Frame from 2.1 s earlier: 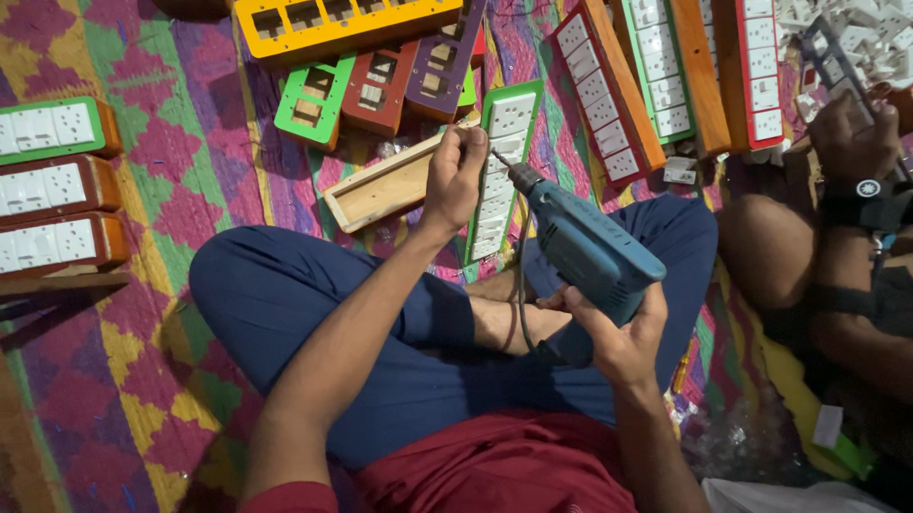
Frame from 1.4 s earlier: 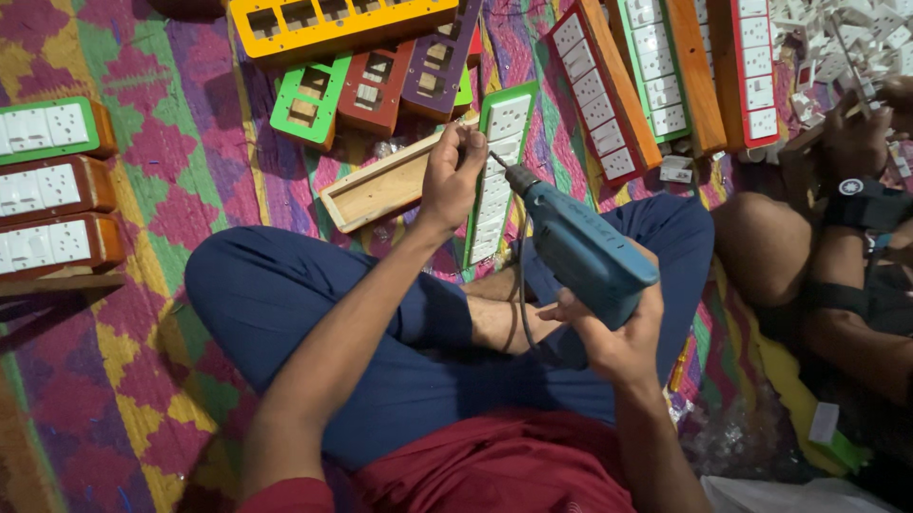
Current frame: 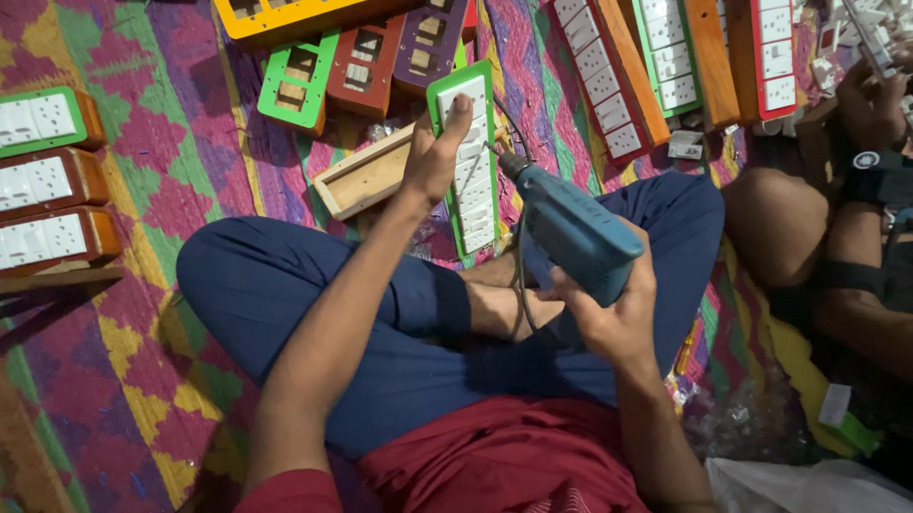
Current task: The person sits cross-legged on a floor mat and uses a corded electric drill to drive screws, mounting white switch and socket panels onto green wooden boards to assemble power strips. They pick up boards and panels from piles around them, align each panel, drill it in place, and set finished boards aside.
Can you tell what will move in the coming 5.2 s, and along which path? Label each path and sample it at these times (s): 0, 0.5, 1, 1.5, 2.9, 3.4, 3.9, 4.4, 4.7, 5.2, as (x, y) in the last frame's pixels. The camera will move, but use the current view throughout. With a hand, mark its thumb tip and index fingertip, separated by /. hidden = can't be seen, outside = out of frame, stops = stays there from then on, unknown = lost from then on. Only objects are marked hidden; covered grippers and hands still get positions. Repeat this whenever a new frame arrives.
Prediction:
blue corded electric drill: (575, 235) (590, 238) (568, 243) (569, 243) (559, 248) (598, 247) (590, 239) stops
left hand: (465, 100)/(486, 106) (463, 102)/(480, 126) (461, 124)/(464, 144) (463, 124)/(458, 160) (464, 124)/(466, 152) (485, 124)/(489, 132) (483, 123)/(489, 137) (481, 127)/(483, 148) stops
right hand: (559, 276)/(593, 227) (575, 279)/(600, 233) (558, 289)/(575, 239) (560, 286)/(575, 236) (539, 295)/(575, 235) (586, 288)/(606, 243) (579, 276)/(601, 234) stops

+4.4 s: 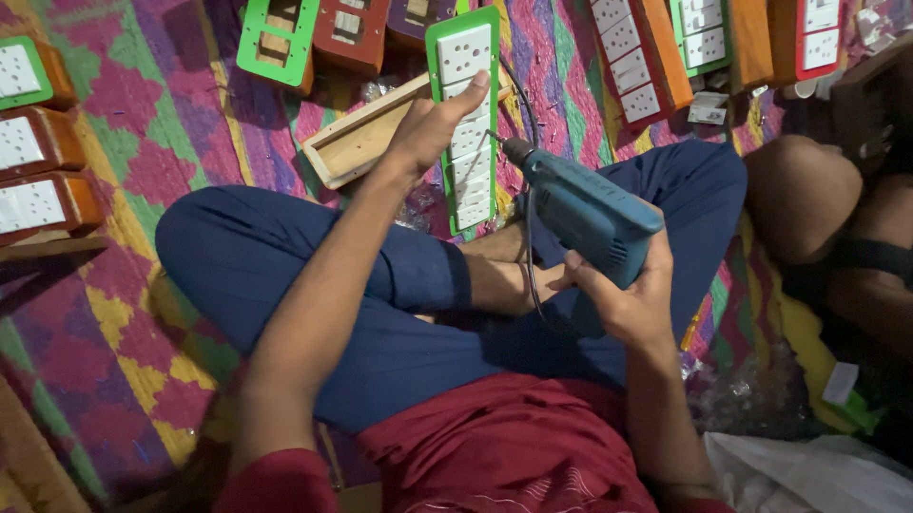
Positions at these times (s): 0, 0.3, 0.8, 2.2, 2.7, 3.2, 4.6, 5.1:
blue corded electric drill: (591, 214) (592, 216) (592, 210) (538, 232) (535, 230) (535, 216) (506, 185) (529, 228)
long green board with white sockets: (468, 124) (466, 124) (470, 122) (450, 136) stops
left hand: (484, 85)/(486, 109) (481, 84)/(487, 105) (483, 80)/(480, 104) (463, 104)/(435, 127) (464, 107)/(438, 119) (463, 103)/(459, 79) (477, 83)/(467, 83) (474, 105)/(467, 95)
right hand: (571, 255)/(602, 209) (573, 258)/(606, 215) (578, 255)/(607, 209) (528, 282)/(559, 217) (523, 282)/(556, 213) (524, 250)/(551, 195) (495, 217)/(513, 173) (518, 272)/(548, 221)

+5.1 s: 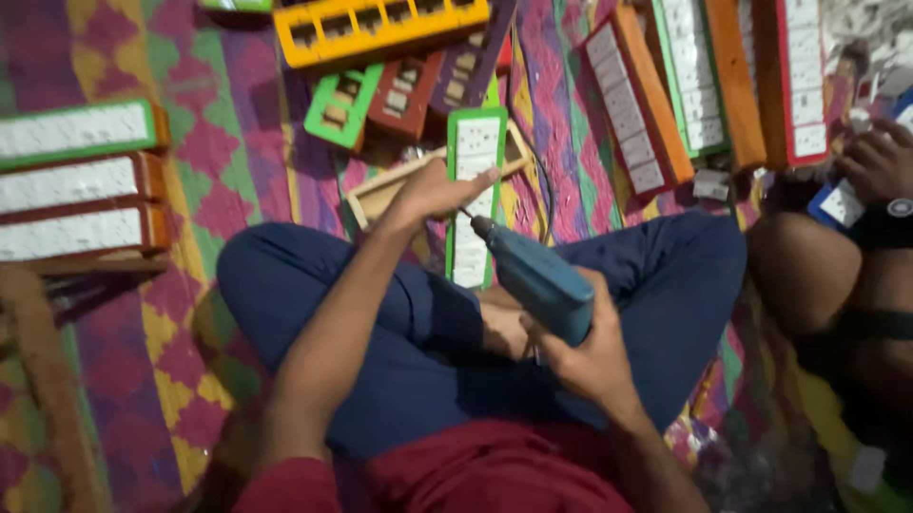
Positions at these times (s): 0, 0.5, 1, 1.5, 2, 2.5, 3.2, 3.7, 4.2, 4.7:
blue corded electric drill: (539, 281) (592, 286) (591, 294) (571, 282) (569, 230) (588, 214) (577, 218) (585, 221) (596, 246) (592, 249)
long green board with white sockets: (474, 197) (490, 202) (493, 197) (495, 198) (478, 177) (480, 172) (476, 170) (477, 149) (462, 128) (497, 165)
left hand: (496, 173)/(491, 164) (509, 189)/(507, 183) (513, 195)/(511, 187) (525, 181)/(507, 171) (499, 141)/(495, 144) (498, 134)/(492, 144) (505, 142)/(451, 134) (497, 125)/(483, 123) (481, 126)/(482, 125) (491, 175)/(497, 160)
right hand: (527, 320)/(557, 275) (583, 320)/(602, 283) (581, 321)/(597, 286) (557, 316)/(581, 277) (555, 249)/(577, 213) (567, 226)/(575, 200) (573, 234)/(562, 221) (589, 242)/(570, 227) (597, 279)/(588, 253) (588, 282)/(586, 258)

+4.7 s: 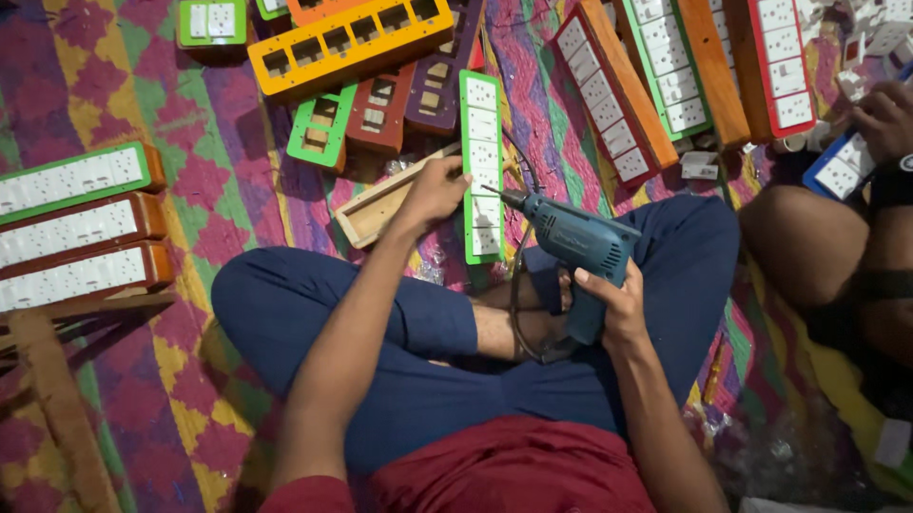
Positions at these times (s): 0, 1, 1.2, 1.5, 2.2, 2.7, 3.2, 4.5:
blue corded electric drill: (579, 239) (578, 237) (578, 237) (581, 233) (580, 217) (586, 222) (585, 245) (604, 254)
long green board with white sockets: (482, 167) (489, 167) (490, 170) (490, 172) (493, 177) (493, 179) stops
left hand: (477, 177)/(481, 162) (477, 195)/(484, 168) (475, 199)/(482, 175) (479, 199)/(487, 173) (481, 205)/(487, 186) (482, 211)/(486, 184) (481, 213)/(480, 176) (499, 214)/(469, 201)
right hand: (578, 274)/(575, 250) (576, 267)/(573, 246) (576, 264)/(571, 246) (575, 261)/(577, 240) (581, 249)/(587, 222) (588, 256)/(591, 232) (589, 280)/(589, 248) (609, 285)/(608, 261)

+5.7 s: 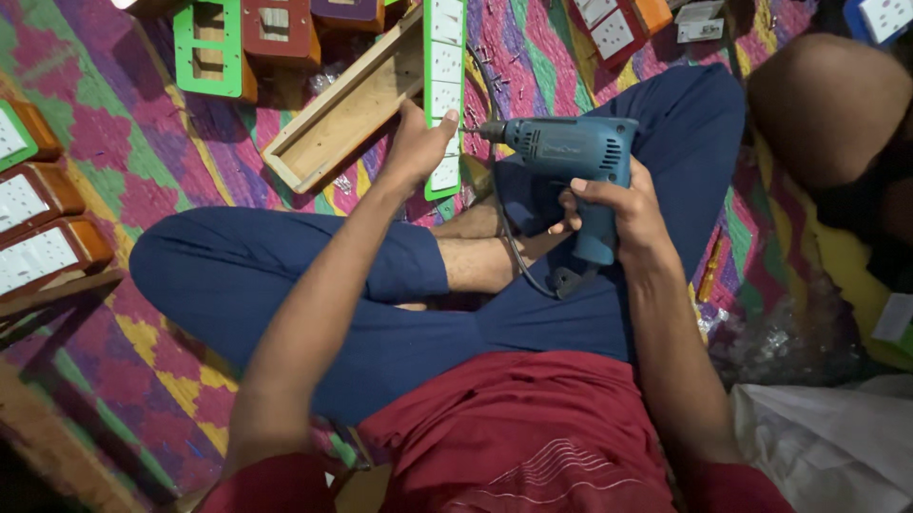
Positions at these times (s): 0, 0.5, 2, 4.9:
long green board with white sockets: (444, 78) (445, 81) (444, 69) (442, 50)
left hand: (455, 111)/(442, 103) (456, 114)/(452, 128) (457, 94)/(453, 110) (472, 77)/(460, 60)

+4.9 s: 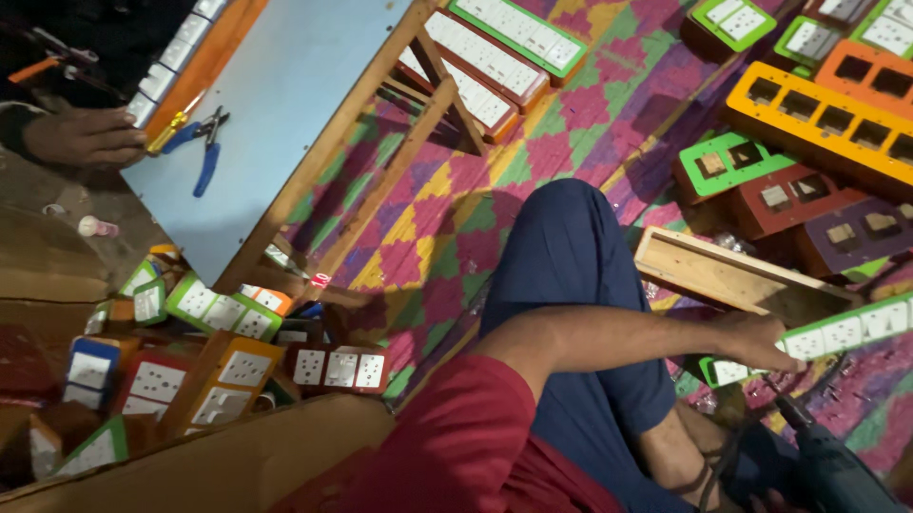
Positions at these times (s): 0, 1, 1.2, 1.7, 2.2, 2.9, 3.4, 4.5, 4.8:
blue corded electric drill: hidden (847, 482) (842, 475) (849, 490) outside outside outside outside outside
left hand: (832, 385)/(821, 359) (825, 383)/(813, 355) (828, 385)/(819, 356) (819, 362)/(797, 346) (757, 320)/(755, 326) (772, 366)/(768, 356) (754, 360)/(753, 347) stops

